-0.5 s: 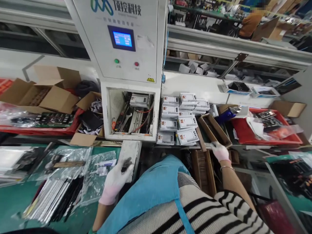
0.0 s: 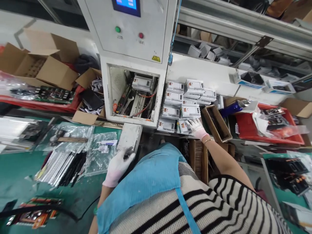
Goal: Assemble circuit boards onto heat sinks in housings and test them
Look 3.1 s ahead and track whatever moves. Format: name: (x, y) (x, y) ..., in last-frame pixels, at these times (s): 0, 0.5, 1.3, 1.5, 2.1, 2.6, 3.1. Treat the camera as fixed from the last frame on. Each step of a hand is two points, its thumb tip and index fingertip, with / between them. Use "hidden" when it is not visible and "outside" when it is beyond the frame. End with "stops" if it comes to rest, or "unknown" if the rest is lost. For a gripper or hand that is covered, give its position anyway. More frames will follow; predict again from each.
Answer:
left hand: (133, 153)/(131, 149) (136, 151)/(134, 148) (139, 147)/(137, 145) (140, 147)/(137, 145) (142, 145)/(140, 143) stops
right hand: (189, 133)/(185, 122) (189, 135)/(188, 124) (192, 105)/(191, 102) (195, 106)/(195, 103) (189, 107)/(190, 105) (194, 102)/(194, 102) (191, 106)/(191, 101)

